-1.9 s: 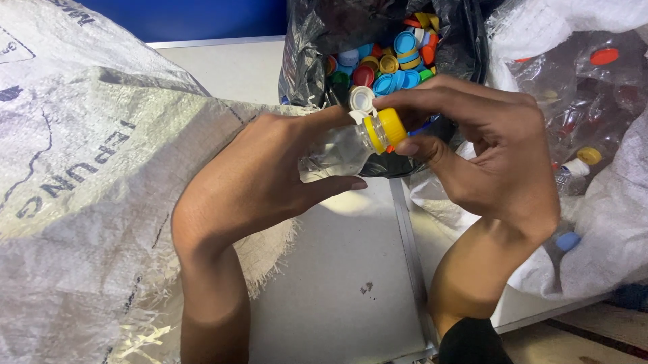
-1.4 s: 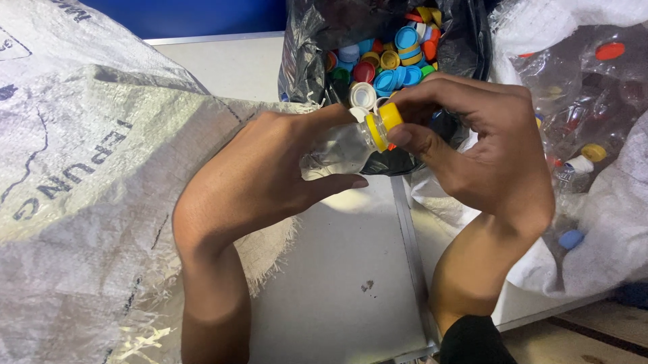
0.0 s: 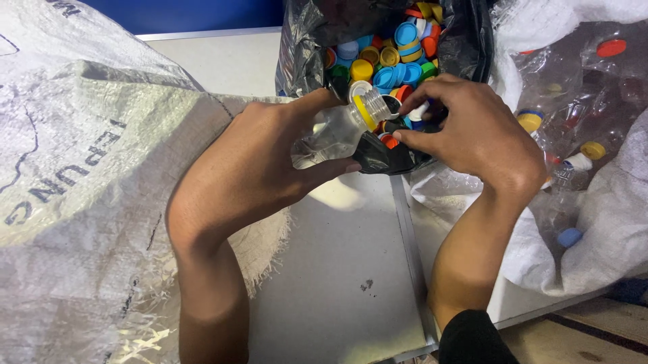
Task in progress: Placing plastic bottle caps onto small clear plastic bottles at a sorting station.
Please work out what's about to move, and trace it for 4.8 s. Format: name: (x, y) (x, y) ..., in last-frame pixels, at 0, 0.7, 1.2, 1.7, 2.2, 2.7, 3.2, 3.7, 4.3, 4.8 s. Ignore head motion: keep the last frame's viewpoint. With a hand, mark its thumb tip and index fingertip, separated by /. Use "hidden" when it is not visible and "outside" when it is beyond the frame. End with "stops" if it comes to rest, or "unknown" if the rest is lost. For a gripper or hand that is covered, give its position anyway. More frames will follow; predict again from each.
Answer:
clear bottle with yellow neck ring: (332, 133) (332, 135) (334, 135) (338, 141) (344, 151) (348, 153) (356, 152) (386, 191) (415, 177) (507, 210)
black bottle cap: hidden (413, 112) (398, 102) (401, 116) (410, 129) (412, 124) (414, 122) (459, 183) (525, 213) (566, 232)
left hand: (350, 170)/(342, 108) (354, 174)/(343, 109) (355, 174)/(344, 111) (359, 180)/(350, 114) (367, 193)/(360, 124) (377, 198)/(378, 121) (370, 188)/(365, 115) (381, 227)/(395, 153) (397, 199)/(423, 141) (460, 183)/(510, 160)
right hand: (401, 136)/(407, 111) (394, 121)/(399, 107) (398, 130)/(409, 72) (401, 131)/(399, 84) (418, 136)/(403, 102) (430, 120)/(428, 121) (403, 117)/(420, 110) (444, 145)/(450, 143) (464, 116)/(443, 150) (545, 217)/(551, 196)

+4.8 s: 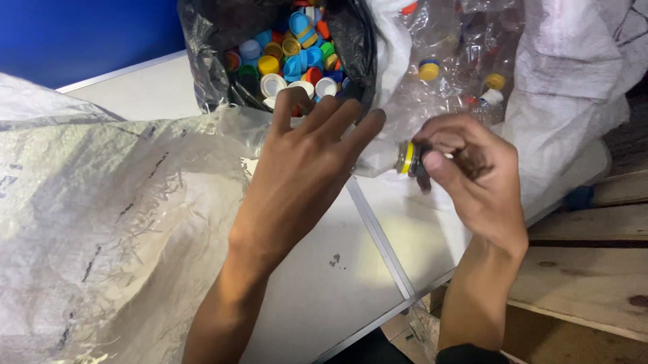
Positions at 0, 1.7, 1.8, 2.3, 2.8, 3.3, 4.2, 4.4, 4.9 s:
clear bottle with yellow neck ring: (375, 157) (470, 1) outside (449, 14) (433, 31) stops
black bottle cap: (419, 160) outside outside outside (421, 17) stops
clear bottle with orange neck ring: hidden hidden hidden hidden hidden hidden (145, 262) (202, 240) (182, 94)
white woven sack with printed lettering: (86, 233) (86, 233) (86, 233) (86, 233) (6, 234) (29, 254) outside outside outside
left hand: (344, 147)/(370, 113) (387, 174)/(383, 138) (388, 174)/(381, 140) (383, 175)/(378, 143) (64, 243)/(31, 201) outside outside outside (137, 71)/(83, 19)
right hand: (424, 154)/(424, 134) outside outside (439, 11)/outside (242, 216)/(240, 217) (85, 229)/(68, 203) (163, 300)/(134, 281) (292, 290)/(250, 282) (245, 148)/(242, 39)

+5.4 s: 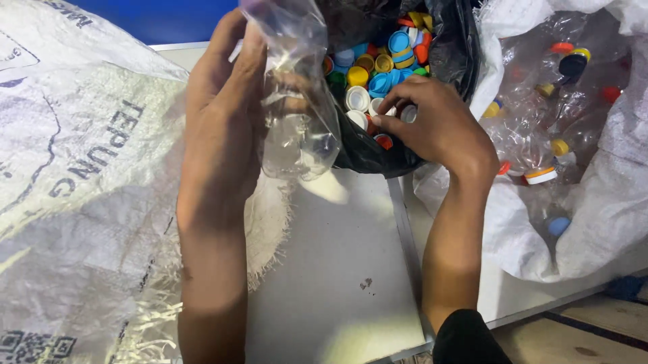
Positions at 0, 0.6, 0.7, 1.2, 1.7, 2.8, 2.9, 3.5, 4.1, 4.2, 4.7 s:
clear bottle with orange neck ring: (297, 96) (363, 133) (371, 139) (372, 150) (370, 156) (359, 139) (355, 136) (372, 149) (369, 152) (373, 152) (383, 178)
large white bottle cap: (381, 108) (425, 102) (435, 115) (418, 135) (420, 143) (492, 133) (483, 127) (442, 128) (424, 135) (426, 131) (445, 179)
left hand: (261, 43)/(276, 14) (364, 171)/(366, 68) (362, 174)/(373, 76) (356, 184)/(373, 94) (357, 194)/(376, 97) (377, 181)/(399, 94) (376, 178)/(398, 95) (404, 178)/(404, 102) (381, 169)/(392, 99) (382, 167)/(393, 99) (391, 208)/(414, 146)
right hand: (378, 123)/(383, 107) (408, 133)/(440, 59) (420, 144)/(453, 65) (413, 155)/(417, 102) (424, 158)/(421, 106) (472, 156)/(512, 90) (476, 155)/(506, 85) (433, 163)/(453, 93) (403, 159)/(417, 95) (400, 151)/(420, 100) (428, 182)/(444, 143)

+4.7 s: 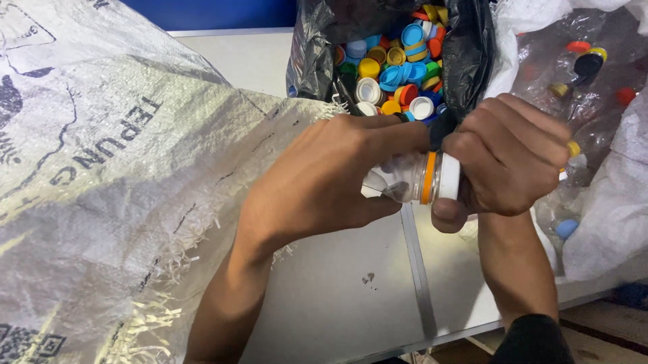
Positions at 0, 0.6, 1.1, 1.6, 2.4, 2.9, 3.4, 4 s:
clear bottle with orange neck ring: (390, 176) (373, 155) (373, 153) (420, 180) (434, 175) (418, 172) (416, 157) (625, 128)
large white bottle cap: (450, 178) (429, 158) (425, 148) (458, 164) (464, 166) (451, 171) (559, 173) outside
left hand: (397, 207)/(424, 144) (383, 178)/(410, 111) (384, 173)/(407, 102) (402, 156)/(429, 134) (423, 181)/(447, 142) (409, 180)/(434, 135) (394, 149)/(416, 113) (469, 158)/(483, 83)
right hand: (437, 182)/(454, 142) (425, 157)/(438, 116) (425, 155)/(427, 112) (457, 150)/(452, 146) (473, 151)/(478, 136) (462, 153)/(468, 140) (444, 124)/(444, 111) (638, 170)/outside

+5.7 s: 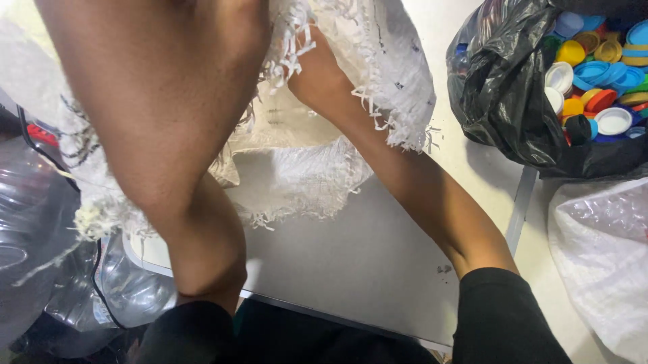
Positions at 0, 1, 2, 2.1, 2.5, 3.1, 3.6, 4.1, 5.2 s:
small clear bottle: hidden (566, 103) (620, 142) (633, 142) (613, 148) (627, 140) (622, 141) (627, 142) (627, 148)
small white bottle cap: (613, 120) (613, 120) (613, 120) (613, 120) (613, 120) (613, 120) outside outside outside
right hand: (286, 67)/(289, 50) (647, 142)/outside outside outside outside outside outside outside outside

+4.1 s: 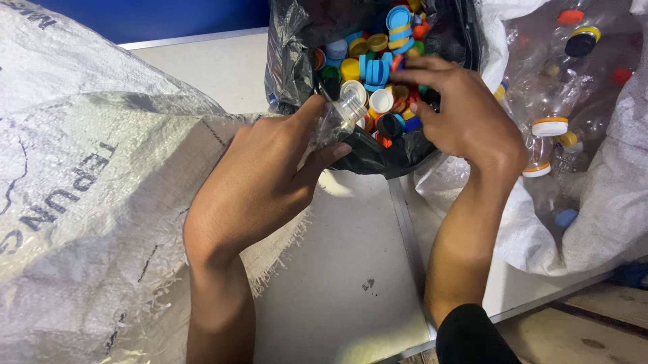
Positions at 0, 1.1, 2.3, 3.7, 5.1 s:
small clear bottle: (331, 124) (336, 128) (297, 106) (294, 112) (314, 149)
red-orange bottle cap: hidden hidden hidden (345, 49) (342, 126)
left hand: (345, 148)/(327, 120) (347, 152)/(331, 124) (318, 135)/(302, 81) (316, 139)/(295, 99) (346, 180)/(328, 142)
right hand: (415, 107)/(397, 79) (410, 88)/(409, 56) (328, 74)/(324, 51) (347, 48)/(354, 40) (336, 137)/(336, 102)

